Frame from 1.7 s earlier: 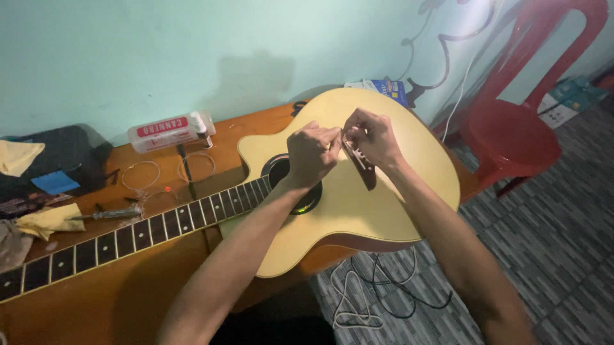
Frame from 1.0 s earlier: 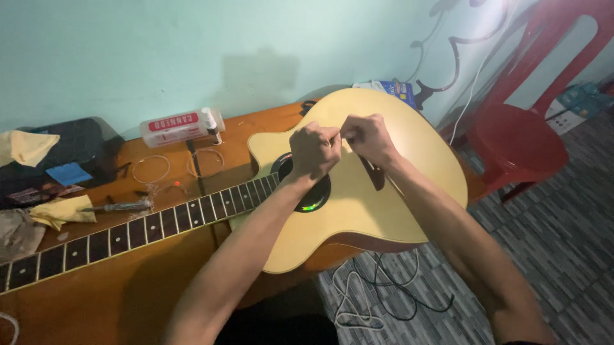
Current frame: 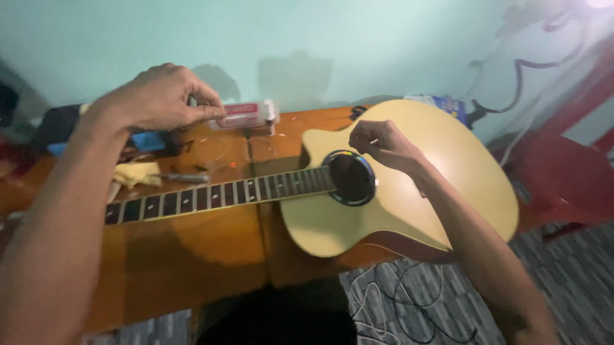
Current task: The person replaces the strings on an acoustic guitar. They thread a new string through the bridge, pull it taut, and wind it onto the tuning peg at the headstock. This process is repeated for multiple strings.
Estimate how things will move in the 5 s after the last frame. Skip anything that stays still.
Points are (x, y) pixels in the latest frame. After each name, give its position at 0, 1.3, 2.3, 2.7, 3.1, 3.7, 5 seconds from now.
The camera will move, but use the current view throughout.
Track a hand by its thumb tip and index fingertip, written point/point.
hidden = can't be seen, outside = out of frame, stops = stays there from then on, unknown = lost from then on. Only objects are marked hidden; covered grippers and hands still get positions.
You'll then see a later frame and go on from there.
coiled guitar string: (272, 146) (272, 146) (256, 142) (250, 141) (255, 140) (185, 100) (169, 80)
left hand: (217, 116)/(223, 115) (236, 193)/(252, 186) (242, 170)/(257, 164) (241, 165)/(255, 162) (243, 161)/(258, 157) (194, 130)/(191, 137) (183, 121)/(180, 124)
right hand: (362, 143)/(356, 147) (304, 165)/(304, 166) (295, 136)/(300, 129) (301, 137)/(304, 135) (300, 124)/(301, 123) (299, 90)/(301, 73) (280, 135)/(284, 141)

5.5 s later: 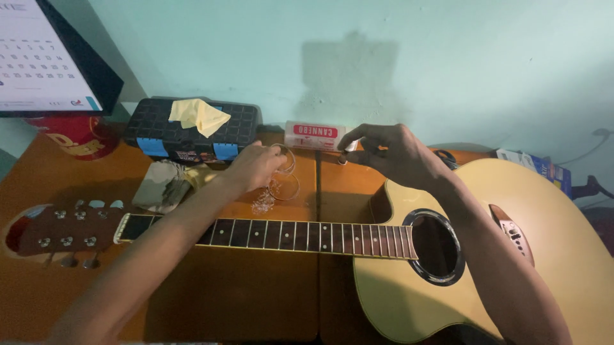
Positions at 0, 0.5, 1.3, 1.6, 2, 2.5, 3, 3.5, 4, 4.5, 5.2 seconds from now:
coiled guitar string: (280, 158) (292, 159) (347, 181) stops
left hand: (273, 173)/(276, 168) (294, 164)/(291, 163) (330, 175)/(340, 174) (326, 176)/(331, 166) (334, 176)/(339, 167) (346, 181)/(355, 178) (336, 182)/(338, 174) (332, 174)/(340, 182) (330, 175)/(341, 175) (346, 187)/(342, 186) (328, 180)/(326, 182)
right hand: (350, 159)/(343, 149) (342, 142)/(327, 146) (374, 175)/(373, 155) (373, 175)/(366, 160) (372, 180)/(376, 164) (360, 192)/(362, 171) (371, 188)/(378, 164) (369, 191)/(366, 176) (371, 193)/(358, 178) (376, 193)/(359, 176) (377, 180)/(367, 179)

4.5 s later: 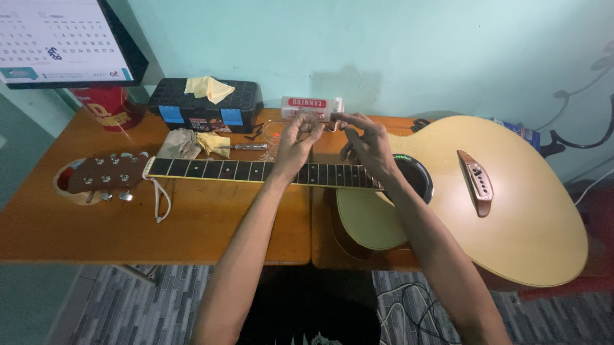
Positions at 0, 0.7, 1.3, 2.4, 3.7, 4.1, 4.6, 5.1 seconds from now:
left hand: (325, 125)/(322, 126) (312, 127)/(310, 126) (315, 123)/(305, 122) (315, 123)/(316, 102) (302, 122)/(310, 116) (303, 123)/(311, 122) (289, 119)/(300, 111) (321, 131)/(329, 132)
right hand: (349, 130)/(335, 116) (349, 119)/(343, 122) (358, 112)/(349, 130) (345, 124)/(338, 111) (345, 132)/(341, 119) (348, 123)/(352, 118) (351, 129)/(347, 103) (346, 126)/(342, 110)

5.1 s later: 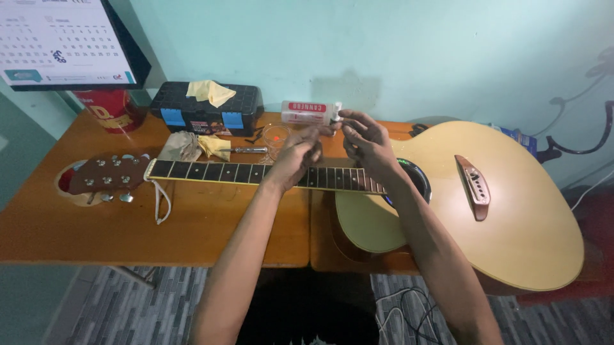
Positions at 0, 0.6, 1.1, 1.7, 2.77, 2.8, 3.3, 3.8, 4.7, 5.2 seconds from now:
coiled guitar string: (330, 129) (326, 127) (324, 124) (327, 123) (323, 131) (323, 130) (331, 127) (328, 128) (324, 131) (316, 130)
left hand: (322, 134)/(329, 135) (300, 123)/(303, 128) (300, 122)/(307, 122) (304, 124)/(309, 120) (298, 122)/(303, 119) (299, 122)/(304, 119) (314, 127)/(315, 121) (318, 133)/(318, 115) (305, 128)/(308, 117) (301, 129)/(284, 101)
right hand: (345, 129)/(342, 114) (355, 141)/(349, 96) (343, 128)/(338, 124) (360, 117)/(359, 114) (349, 133)/(337, 135) (350, 132)/(337, 134) (353, 125)/(355, 119) (348, 129)/(343, 119) (342, 128)/(336, 133) (335, 137)/(328, 118)

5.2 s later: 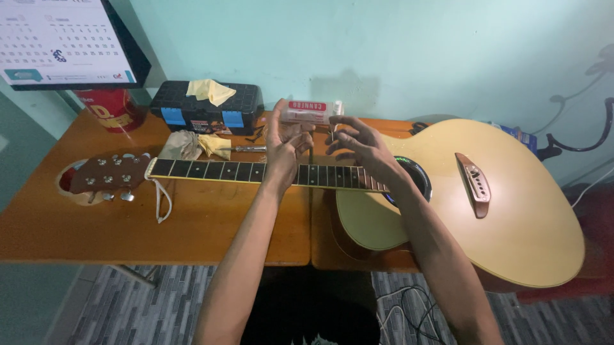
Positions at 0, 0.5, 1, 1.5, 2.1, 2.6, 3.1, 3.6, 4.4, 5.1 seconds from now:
coiled guitar string: (317, 129) (325, 123) (327, 122) (323, 130) (339, 110) (330, 124) (344, 125) (350, 110) (296, 94) (307, 101)
left hand: (301, 129)/(285, 100) (301, 123)/(305, 119) (299, 128)/(294, 111) (269, 116)/(269, 94) (274, 103)/(285, 87) (314, 117)/(327, 88) (302, 118)/(326, 87) (311, 128)/(330, 109) (182, 94)/(193, 37) (301, 102)/(276, 54)
right hand: (336, 136)/(329, 118) (352, 124)/(347, 118) (375, 118)/(370, 119) (358, 131)/(361, 146) (439, 89)/(414, 82) (366, 116)/(338, 120) (363, 113)/(355, 113) (386, 106)/(399, 92) (351, 103)/(352, 102) (314, 101)/(315, 51)

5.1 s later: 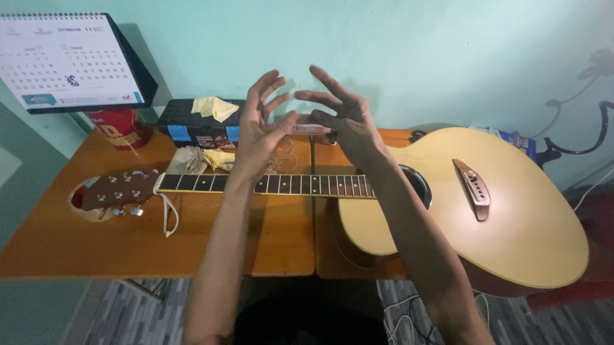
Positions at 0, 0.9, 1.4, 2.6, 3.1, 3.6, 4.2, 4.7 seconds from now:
coiled guitar string: (305, 113) (310, 99) (305, 113) (311, 123) (312, 98) (328, 93) (338, 99) (282, 109)
left hand: (300, 115)/(274, 71) (266, 109)/(267, 98) (282, 118)/(277, 98) (292, 123)/(298, 117) (239, 116)/(246, 127) (237, 148)/(219, 138) (200, 143)/(184, 94) (271, 118)/(272, 98)
right hand: (311, 113)/(311, 67) (362, 93)/(355, 95) (381, 85)/(325, 100) (326, 121)/(324, 115) (382, 93)/(380, 89) (436, 78)/(434, 75) (486, 77)/(476, 74) (293, 114)/(288, 102)

